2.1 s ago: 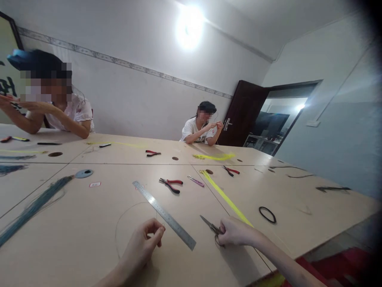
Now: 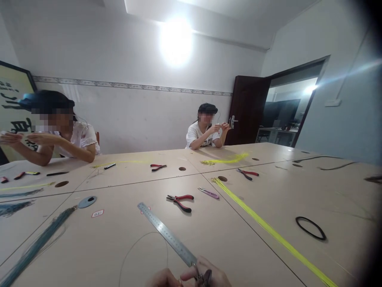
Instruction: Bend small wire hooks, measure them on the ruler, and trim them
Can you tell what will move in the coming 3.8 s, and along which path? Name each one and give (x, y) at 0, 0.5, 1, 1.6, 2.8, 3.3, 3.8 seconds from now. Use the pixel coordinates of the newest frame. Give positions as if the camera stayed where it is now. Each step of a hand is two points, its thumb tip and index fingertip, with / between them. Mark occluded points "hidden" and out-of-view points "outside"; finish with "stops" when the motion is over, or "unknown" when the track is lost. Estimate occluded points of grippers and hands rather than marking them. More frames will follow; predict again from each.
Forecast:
small wire hook with thin dark line: hidden hidden (181, 282) (179, 276) (177, 284) (173, 279) outside

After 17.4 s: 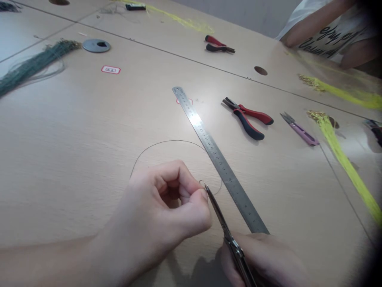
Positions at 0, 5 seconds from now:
left hand: (202, 198)/(193, 214) (196, 189)/(192, 201)

